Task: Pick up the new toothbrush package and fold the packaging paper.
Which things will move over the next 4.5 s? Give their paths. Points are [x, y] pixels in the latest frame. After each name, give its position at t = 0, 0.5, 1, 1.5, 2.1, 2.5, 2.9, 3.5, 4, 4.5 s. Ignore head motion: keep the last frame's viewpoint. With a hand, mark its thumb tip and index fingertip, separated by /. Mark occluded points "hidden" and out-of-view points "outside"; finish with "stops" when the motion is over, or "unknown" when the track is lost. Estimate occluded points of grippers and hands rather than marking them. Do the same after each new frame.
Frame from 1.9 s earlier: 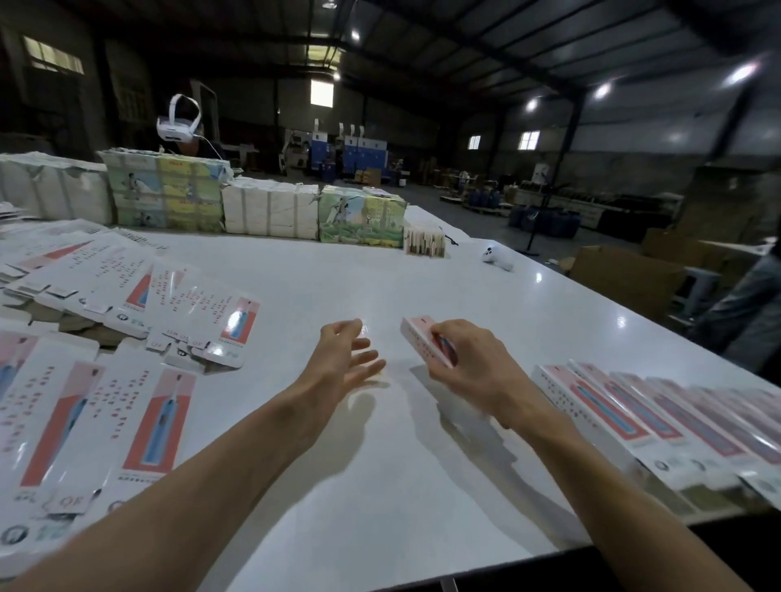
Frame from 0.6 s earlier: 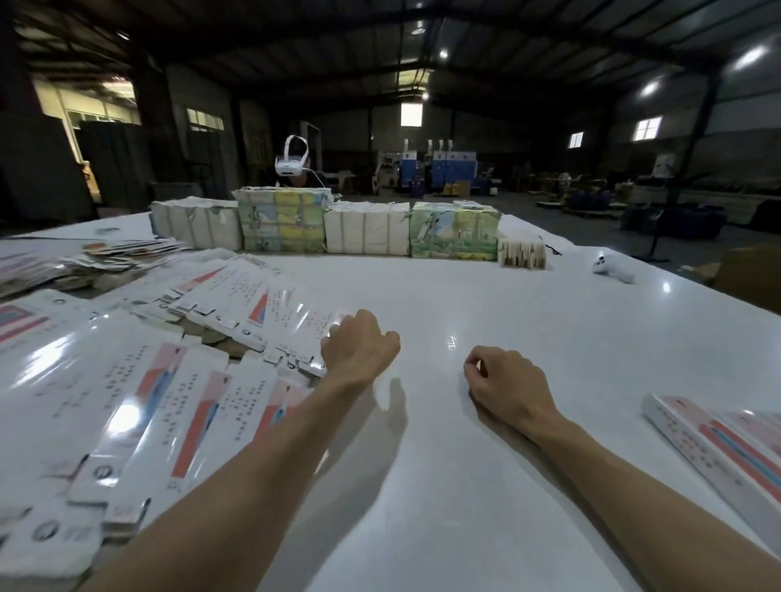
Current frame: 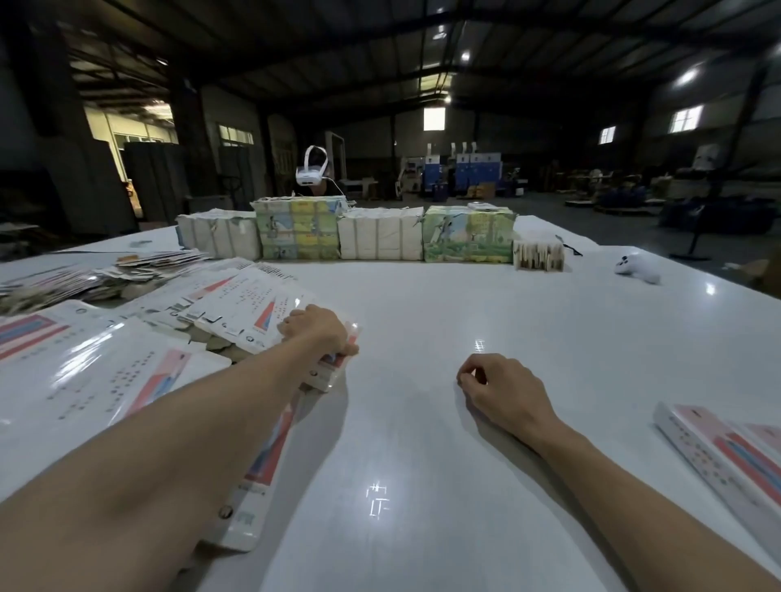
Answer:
white and pink toothbrush box: [330, 348] [341, 321] [453, 395] [453, 409] [454, 406] [430, 389] [447, 398] [444, 403] [453, 411] [452, 416]
left hand: [358, 346]/[309, 324] [355, 304]/[341, 310] [454, 359]/[469, 366] [435, 340]/[464, 372] [466, 333]/[490, 384] [434, 332]/[458, 361] [434, 330]/[436, 313] [490, 377]/[446, 324] [502, 395]/[464, 331] [500, 401]/[461, 323]
right hand: [470, 374]/[461, 382] [470, 376]/[458, 382] [501, 341]/[490, 335] [473, 333]/[469, 335] [487, 319]/[470, 329] [457, 334]/[466, 318] [467, 329]/[466, 317] [472, 334]/[466, 330] [499, 332]/[478, 326] [490, 329]/[480, 331]

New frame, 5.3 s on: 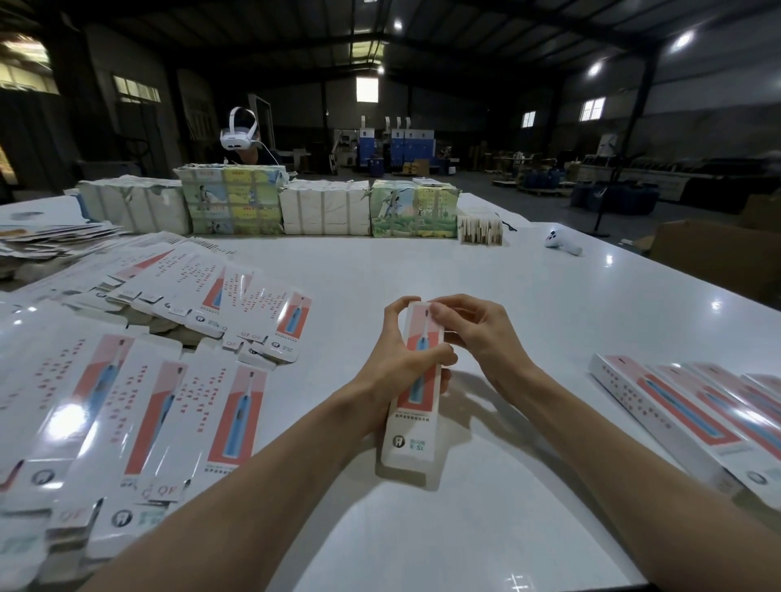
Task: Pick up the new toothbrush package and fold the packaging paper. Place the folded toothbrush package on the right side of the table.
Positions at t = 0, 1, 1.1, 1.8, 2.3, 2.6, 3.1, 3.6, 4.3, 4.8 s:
white and pink toothbrush box: [417, 378] [456, 341] [494, 338] [635, 394] [670, 416] stops
white and pink toothbrush box: [272, 316] [272, 316] [272, 316] [272, 316] [272, 316] [272, 316] [278, 307] [348, 283] [448, 384] [444, 383]
left hand: [456, 352]/[421, 301] [430, 307]/[421, 312] [437, 319]/[415, 309] [448, 350]/[458, 342] [416, 345]/[434, 336] [383, 323]/[371, 317] [301, 318]/[249, 288] [358, 276]/[346, 284] [418, 313]/[452, 346] [434, 313]/[466, 348]
right hand: [437, 307]/[429, 310] [452, 363]/[462, 340] [489, 365]/[498, 326] [618, 403]/[621, 357] [450, 342]/[452, 354] [448, 348]/[446, 359] [447, 346]/[442, 354] [445, 347]/[439, 354] [450, 308]/[447, 295] [462, 297]/[454, 312]

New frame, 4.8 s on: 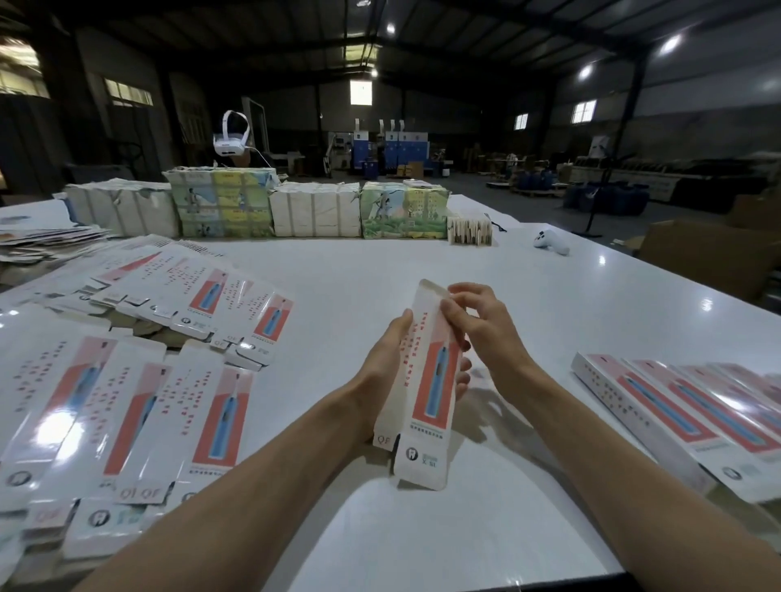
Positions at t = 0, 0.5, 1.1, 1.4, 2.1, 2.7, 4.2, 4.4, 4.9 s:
white and pink toothbrush box: [426, 381] [400, 365] [423, 373] [413, 382] [418, 389] [416, 391] [442, 386] [425, 377] [516, 360]
left hand: [416, 312]/[449, 346] [394, 310]/[422, 335] [444, 326]/[410, 303] [451, 355]/[410, 308] [459, 367]/[430, 312] [462, 372]/[433, 291] [411, 313]/[394, 318] [391, 315]/[372, 320] [415, 331]/[412, 331]
right hand: [445, 296]/[437, 311] [422, 307]/[429, 298] [430, 307]/[424, 297] [427, 315]/[423, 315] [453, 299]/[438, 307] [452, 306]/[442, 304] [411, 320]/[421, 303] [388, 362]/[405, 332] [504, 371]/[512, 356]

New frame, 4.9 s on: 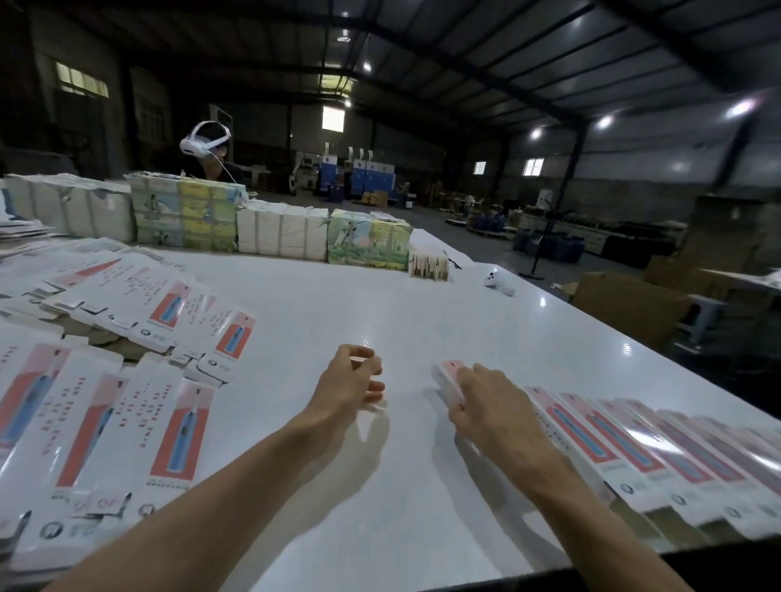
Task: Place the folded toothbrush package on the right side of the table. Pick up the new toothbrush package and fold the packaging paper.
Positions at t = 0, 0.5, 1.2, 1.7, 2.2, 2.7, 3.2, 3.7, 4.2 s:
white and pink toothbrush box: [464, 388] [555, 420] [571, 434] stops
white and pink toothbrush box: [218, 336] [218, 336] [218, 336] [215, 325] [280, 292] [378, 375] [383, 397] [366, 408] [357, 393]
left hand: [376, 357]/[374, 357] [384, 377]/[394, 376] [349, 358]/[340, 349] [238, 336]/[194, 312] [280, 288]/[257, 289] [373, 365]/[382, 361] [387, 388]/[387, 374] [369, 328]/[400, 367] [347, 335]/[374, 360]
right hand: [453, 398]/[460, 384] [528, 420]/[536, 393] [380, 369]/[377, 381] [379, 370]/[373, 378] [379, 370]/[374, 380] [412, 336]/[403, 339] [386, 340]/[381, 332] [392, 332]/[381, 342] [375, 337]/[379, 324]

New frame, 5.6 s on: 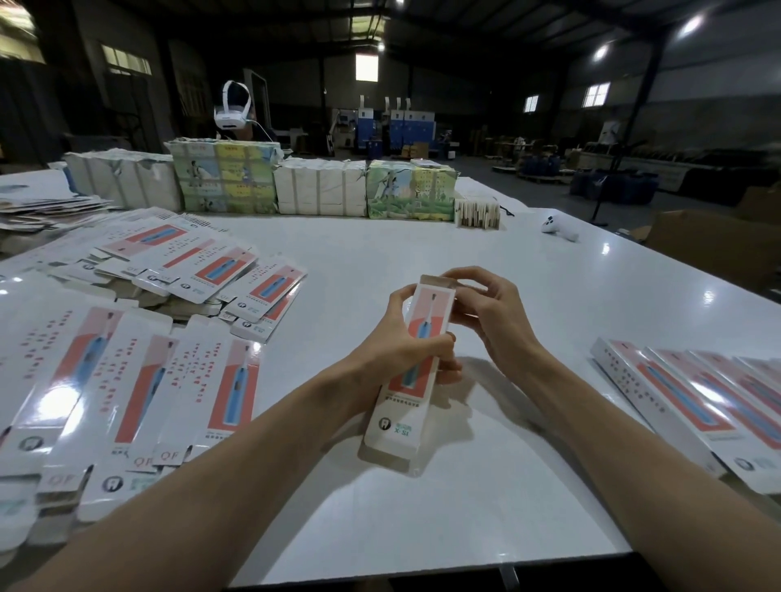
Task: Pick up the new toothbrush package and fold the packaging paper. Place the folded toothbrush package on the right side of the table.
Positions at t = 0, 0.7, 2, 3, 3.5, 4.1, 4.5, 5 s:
white and pink toothbrush box: [415, 364] [423, 366] [410, 364] [416, 344] [520, 340] [644, 391] [673, 396] [673, 396]
left hand: [454, 344]/[424, 290] [467, 346]/[433, 266] [448, 339]/[418, 283] [381, 271]/[419, 295] [438, 303]/[417, 283] [448, 334]/[458, 322] [407, 323]/[410, 313] [291, 274]/[275, 269]
right hand: [455, 288]/[442, 285] [458, 283]/[447, 285] [431, 292]/[426, 287] [402, 311]/[411, 318] [520, 371]/[525, 324] [594, 373]/[607, 337] [436, 327]/[446, 336] [433, 329]/[432, 332]

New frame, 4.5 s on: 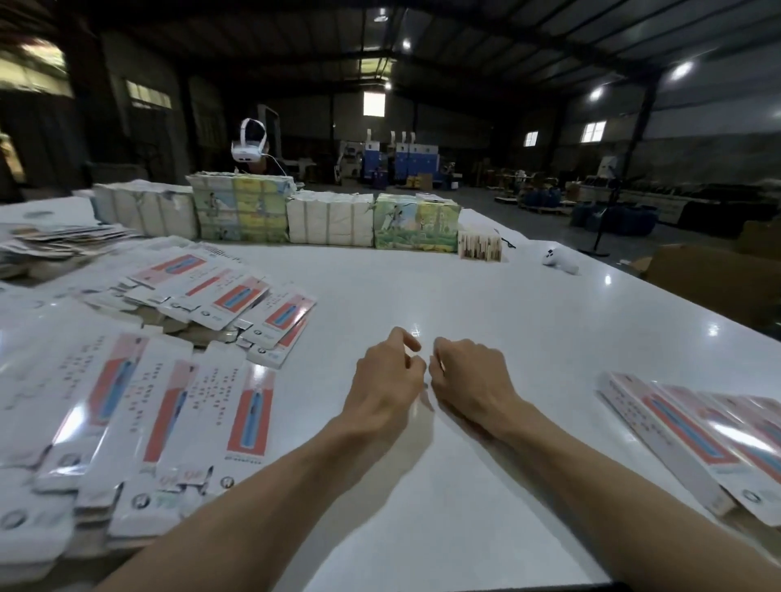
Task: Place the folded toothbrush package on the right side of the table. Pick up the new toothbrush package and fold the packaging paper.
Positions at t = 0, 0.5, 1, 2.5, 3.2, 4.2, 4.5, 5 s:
white and pink toothbrush box: [278, 317] [282, 316] [291, 317] [433, 386] [415, 370] [424, 386] [429, 393] [431, 400]
left hand: [413, 352]/[416, 343] [304, 304]/[288, 298] [301, 305]/[276, 299] [411, 322]/[441, 350] [397, 316]/[431, 337] [461, 363]/[419, 309] [472, 373]/[435, 317] [471, 377]/[434, 321]
right hand: [440, 357]/[449, 365] [437, 358]/[437, 361] [437, 357]/[432, 357] [439, 320]/[437, 324] [432, 319]/[437, 307] [443, 316]/[436, 318] [463, 313]/[457, 306] [462, 311]/[453, 318]

